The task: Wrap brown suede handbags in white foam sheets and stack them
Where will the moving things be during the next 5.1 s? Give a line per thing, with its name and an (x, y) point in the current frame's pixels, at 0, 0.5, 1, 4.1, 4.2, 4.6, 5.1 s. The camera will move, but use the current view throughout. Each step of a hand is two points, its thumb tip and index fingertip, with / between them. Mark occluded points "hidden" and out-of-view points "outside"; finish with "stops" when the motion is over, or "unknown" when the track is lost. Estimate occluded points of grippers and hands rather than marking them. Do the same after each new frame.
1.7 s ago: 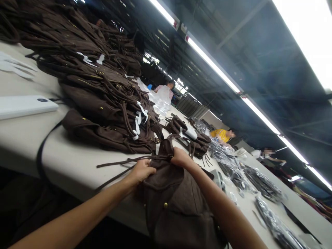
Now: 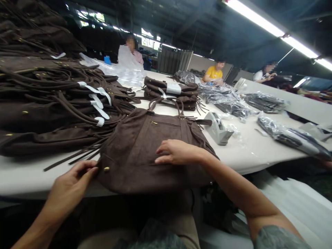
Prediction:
brown suede handbag: (155, 152) (149, 149) (163, 140) (167, 130) (166, 132) (161, 135) (154, 137)
right hand: (156, 163)/(157, 156) (191, 164)/(197, 162) (199, 145)/(196, 143) (200, 164)/(196, 155) stops

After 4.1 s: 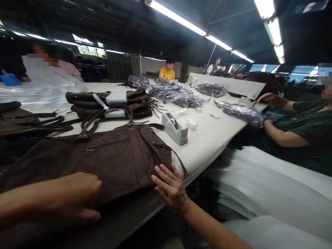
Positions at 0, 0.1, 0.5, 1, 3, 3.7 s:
brown suede handbag: (96, 166) (98, 168) (93, 174) (82, 182) (99, 166) (98, 166)
right hand: (159, 186)/(152, 177) (159, 186)/(152, 177) (159, 186)/(152, 177) (161, 185)/(152, 177) (147, 145)/(147, 151) (145, 148)/(151, 152)

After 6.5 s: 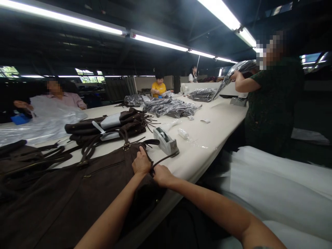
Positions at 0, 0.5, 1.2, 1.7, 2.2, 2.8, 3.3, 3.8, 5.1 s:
brown suede handbag: (86, 197) (82, 202) (83, 213) (77, 213) (73, 212) (83, 204) (101, 207) (94, 214) (85, 222)
right hand: (151, 179)/(152, 177) (141, 150)/(146, 154) (144, 151)/(142, 149) (137, 155)/(134, 152) (143, 156)/(134, 152) (134, 156)/(135, 155) (133, 163)/(136, 151) (134, 164)/(133, 158) (11, 214)/(45, 203)

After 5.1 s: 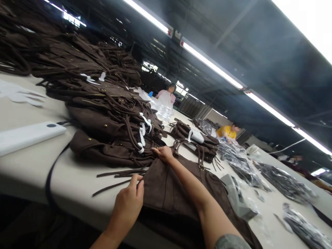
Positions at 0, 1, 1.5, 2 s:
brown suede handbag: (182, 197) (184, 195) (189, 202) (188, 199)
left hand: (139, 181)/(142, 180) (138, 193)/(165, 196) unknown
right hand: (153, 148)/(159, 156) (206, 208)/(204, 191) outside/(217, 239) outside/(213, 245)

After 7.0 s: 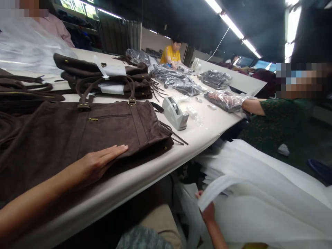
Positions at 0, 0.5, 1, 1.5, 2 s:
white foam sheet strip: (217, 187) (225, 198) (197, 192) (141, 181) (141, 177)
left hand: (112, 161)/(127, 149) (105, 170)/(125, 159) (112, 167)/(128, 160) (93, 165)/(101, 148) (37, 175)/(27, 154)
right hand: (196, 194)/(196, 196) (205, 182)/(206, 183) (210, 150)/(195, 152) (137, 138)/(135, 137) (148, 140)/(148, 134)

